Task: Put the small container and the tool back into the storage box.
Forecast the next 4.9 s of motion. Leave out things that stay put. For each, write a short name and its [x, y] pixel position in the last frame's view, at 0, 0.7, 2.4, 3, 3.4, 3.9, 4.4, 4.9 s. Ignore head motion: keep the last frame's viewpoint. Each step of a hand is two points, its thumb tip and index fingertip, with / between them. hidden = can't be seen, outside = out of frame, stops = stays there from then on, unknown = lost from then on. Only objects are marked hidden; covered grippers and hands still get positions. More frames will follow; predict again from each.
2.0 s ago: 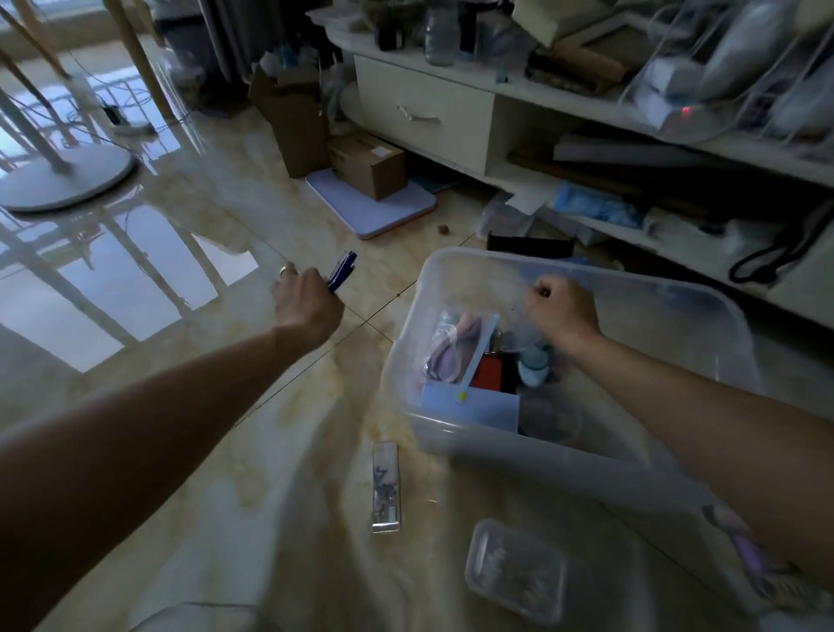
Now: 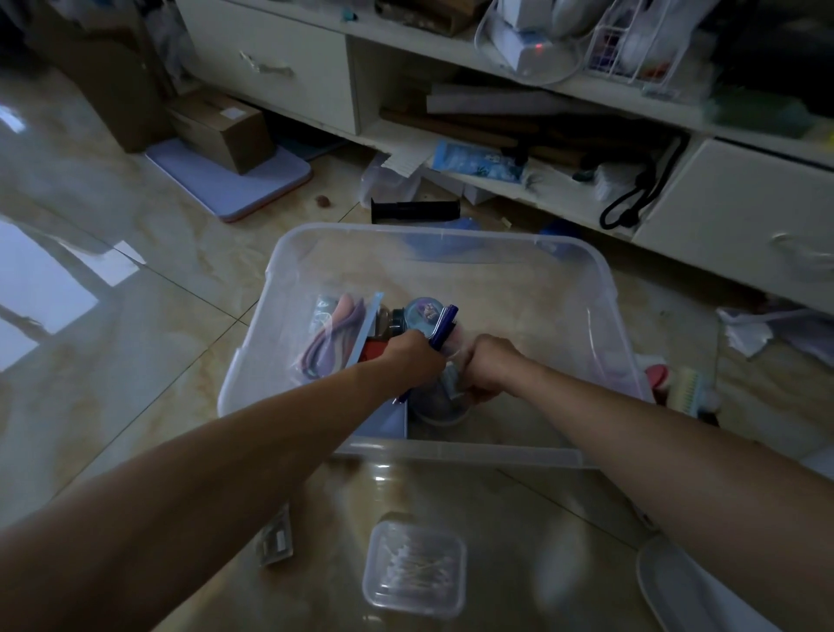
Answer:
dark blue pens: [439, 331] [411, 326] [391, 344] [407, 320] [442, 305] [420, 334] [409, 338] [408, 334]
left hand: [435, 352]/[428, 359] [422, 361]/[410, 360] [393, 333]/[388, 320] [411, 311]/[401, 312] [387, 314]/[380, 315] [410, 348]/[410, 338] [410, 351]/[400, 333] [417, 361]/[405, 337]
right hand: [462, 391]/[462, 379] [428, 388]/[422, 372] [414, 363]/[407, 344] [399, 331]/[412, 331] [436, 301]/[440, 299] [425, 342]/[419, 334] [415, 343]/[412, 331] [413, 334]/[419, 338]

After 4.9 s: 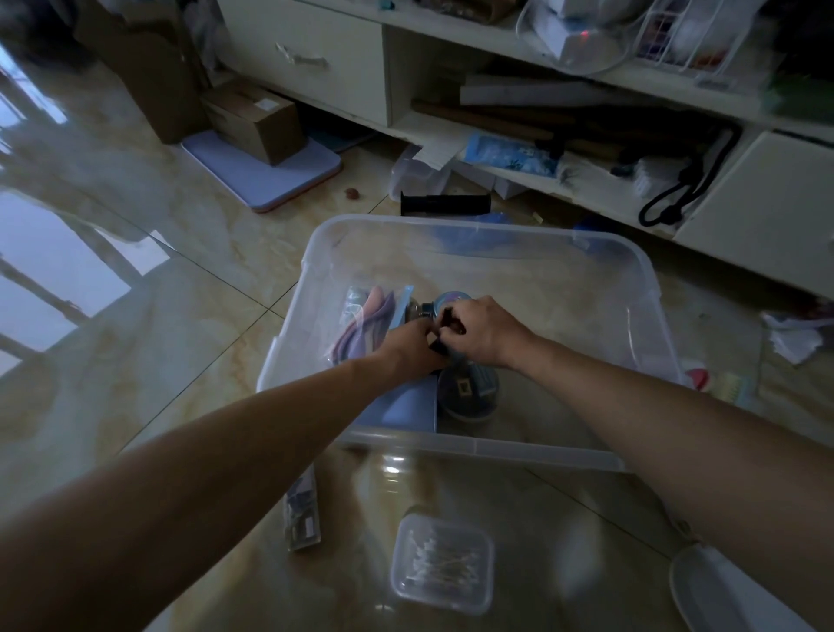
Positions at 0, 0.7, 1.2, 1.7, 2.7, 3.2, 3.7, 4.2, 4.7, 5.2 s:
narrow clear rectangular case: [302, 508] [302, 508] [302, 508] [302, 508] [302, 508] [302, 508] [287, 495] [474, 343] [459, 381] [462, 381]
left hand: [447, 356]/[435, 331] [424, 319]/[425, 328] [412, 312]/[400, 298] [448, 362]/[440, 366] [328, 358]/[332, 364] unknown
right hand: [445, 329]/[451, 333] [456, 297]/[456, 311] [459, 319]/[461, 324] [483, 378]/[490, 373] [299, 493]/[317, 505] [271, 509]/[282, 457] [282, 541]/[284, 487] [451, 334]/[438, 332] [478, 411]/[468, 372] [487, 381]/[482, 355]

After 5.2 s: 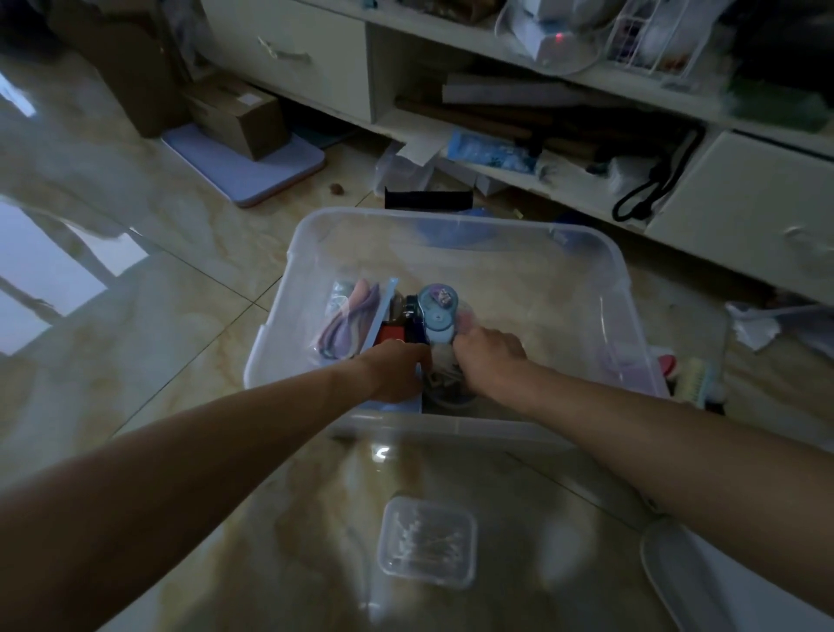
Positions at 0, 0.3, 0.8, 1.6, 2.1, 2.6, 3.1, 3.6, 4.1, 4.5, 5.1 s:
narrow clear rectangular case: [446, 369] [451, 376] [464, 379] [464, 379] [476, 375] [484, 372] [486, 375] [488, 375] [489, 375] [486, 374] [468, 368]
clear cotton swab box: [427, 542] [427, 542] [428, 550] [454, 527] [422, 347] [555, 326] [503, 342] [500, 343] [493, 325] [492, 325] [482, 284]
left hand: [424, 372]/[429, 366] [430, 361]/[427, 366] [416, 565]/[422, 492] [427, 598]/[440, 467] [399, 387]/[401, 301] [439, 362]/[437, 370] [475, 381]/[486, 344] [467, 366]/[489, 335] [467, 365]/[489, 335] [467, 359]/[491, 331] [408, 295]/[405, 292]
right hand: [470, 367]/[465, 343] [464, 351]/[460, 331] [464, 571]/[452, 526] [512, 617]/[459, 474] [426, 369]/[425, 318] [582, 326]/[574, 311] [501, 330]/[532, 327] [487, 340]/[531, 333] [476, 328]/[514, 334] [470, 331]/[505, 338] [485, 284]/[524, 265]

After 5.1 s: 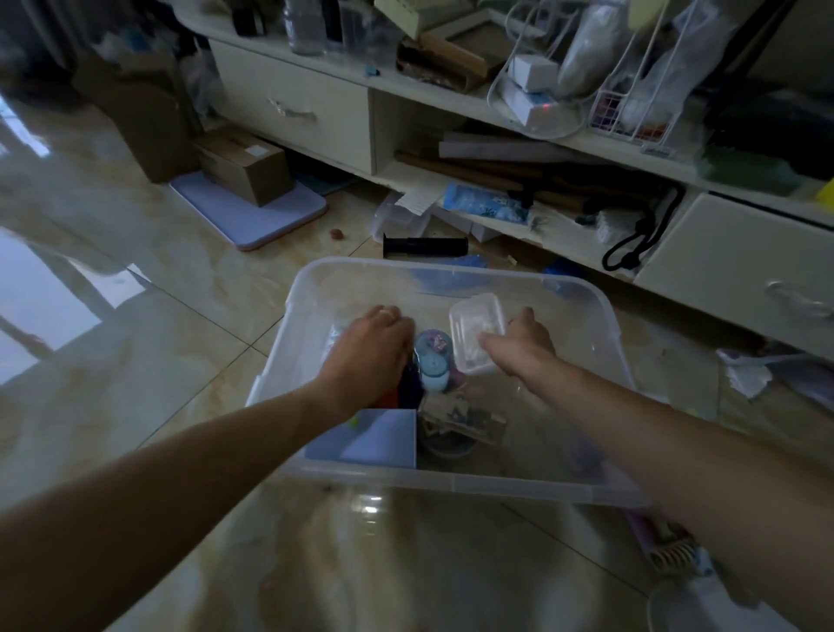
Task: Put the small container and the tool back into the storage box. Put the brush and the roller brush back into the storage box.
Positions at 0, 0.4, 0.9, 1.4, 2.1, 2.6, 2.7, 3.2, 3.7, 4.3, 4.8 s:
clear cotton swab box: [478, 334] [429, 326] [390, 347] [381, 348] stops
pink box: [649, 485] [649, 485] [649, 485] [649, 485] [649, 485] [649, 485] [649, 485] [663, 489] [731, 497] [531, 416] [530, 363]
blue long-handled brush: [693, 426] [693, 426] [693, 426] [693, 426] [693, 426] [693, 426] [693, 426] [692, 481] [792, 410] [664, 276] [583, 351]
left hand: [406, 346]/[404, 343] [358, 399]/[384, 364] [363, 384]/[354, 368] [365, 399]/[370, 335] [442, 340]/[438, 305] [715, 375]/[736, 340] [765, 403]/[794, 378] [659, 533]/[663, 439] [760, 545]/[704, 430] [525, 454]/[525, 365] [529, 396]/[531, 333]
right hand: [481, 334]/[519, 315] [433, 324]/[445, 337] [402, 339]/[420, 345] [387, 339]/[408, 349] [474, 308]/[485, 329] [724, 326]/[729, 352] [755, 359]/[767, 380] [674, 441]/[688, 439] [768, 347]/[747, 378] [651, 231]/[626, 247] [571, 305]/[576, 308]

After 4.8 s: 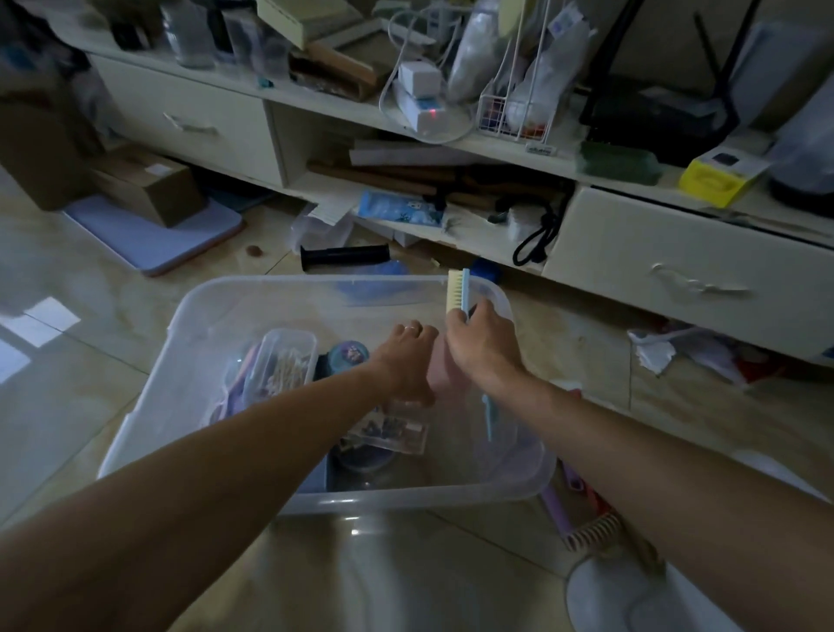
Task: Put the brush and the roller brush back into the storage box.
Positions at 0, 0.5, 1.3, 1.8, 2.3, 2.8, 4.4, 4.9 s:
narrow clear rectangular case: [388, 431] [388, 431] [388, 431] [388, 431] [388, 431] [405, 443] [364, 427] [364, 427]
pink box: [440, 365] [414, 343] [407, 473] [379, 480] [365, 481] [379, 484] stops
blue long-handled brush: [474, 349] [462, 375] [461, 380] [462, 383] [456, 389] [435, 392] [419, 412] [419, 412]
bunch of purple and red lint rollers: [569, 485] [569, 485] [569, 485] [569, 485] [569, 485] [569, 485] [569, 485] [559, 427]
left hand: [437, 399]/[439, 335] [412, 385]/[402, 317] [400, 466]/[395, 461] [365, 477]/[379, 448] [376, 483]/[378, 449] [382, 452]/[381, 436] [643, 369]/[654, 364] unknown
right hand: [462, 304]/[473, 306] [454, 334]/[457, 342] [453, 331]/[438, 362] [450, 331]/[435, 363] [442, 339]/[430, 369] [423, 357]/[414, 378] [624, 376]/[619, 381] [572, 433]/[587, 398]

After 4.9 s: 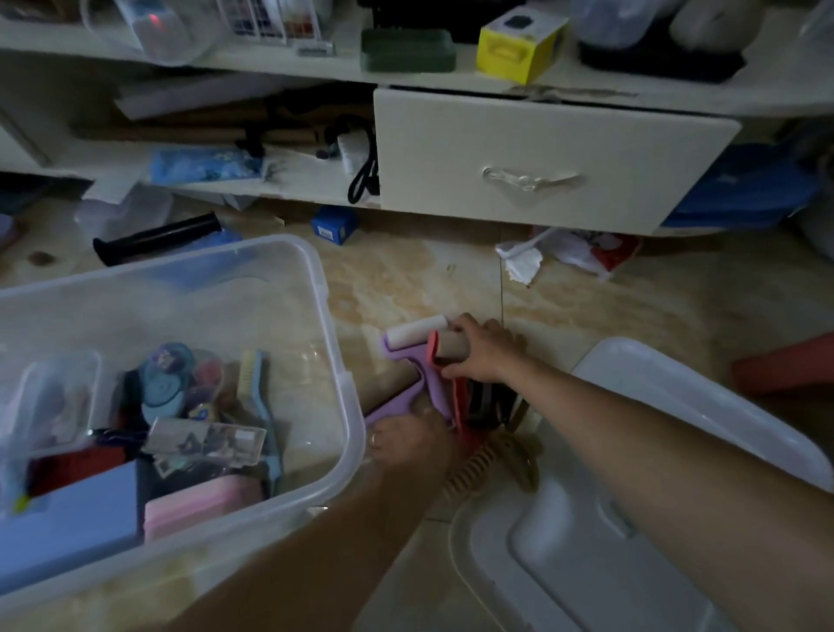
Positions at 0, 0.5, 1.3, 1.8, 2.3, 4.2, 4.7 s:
narrow clear rectangular case: [205, 442] [205, 442] [205, 442] [205, 442] [205, 442] hidden [125, 418]
bunch of purple and red lint rollers: [420, 371] [405, 348] [454, 309] [141, 272] [185, 351] [254, 355] [256, 361]
right hand: [439, 373]/[454, 330] [426, 331]/[427, 308] [465, 306]/[455, 299] [168, 202]/[191, 233] [248, 339]/[258, 301] [286, 353]/[297, 353] [286, 377]/[305, 393]

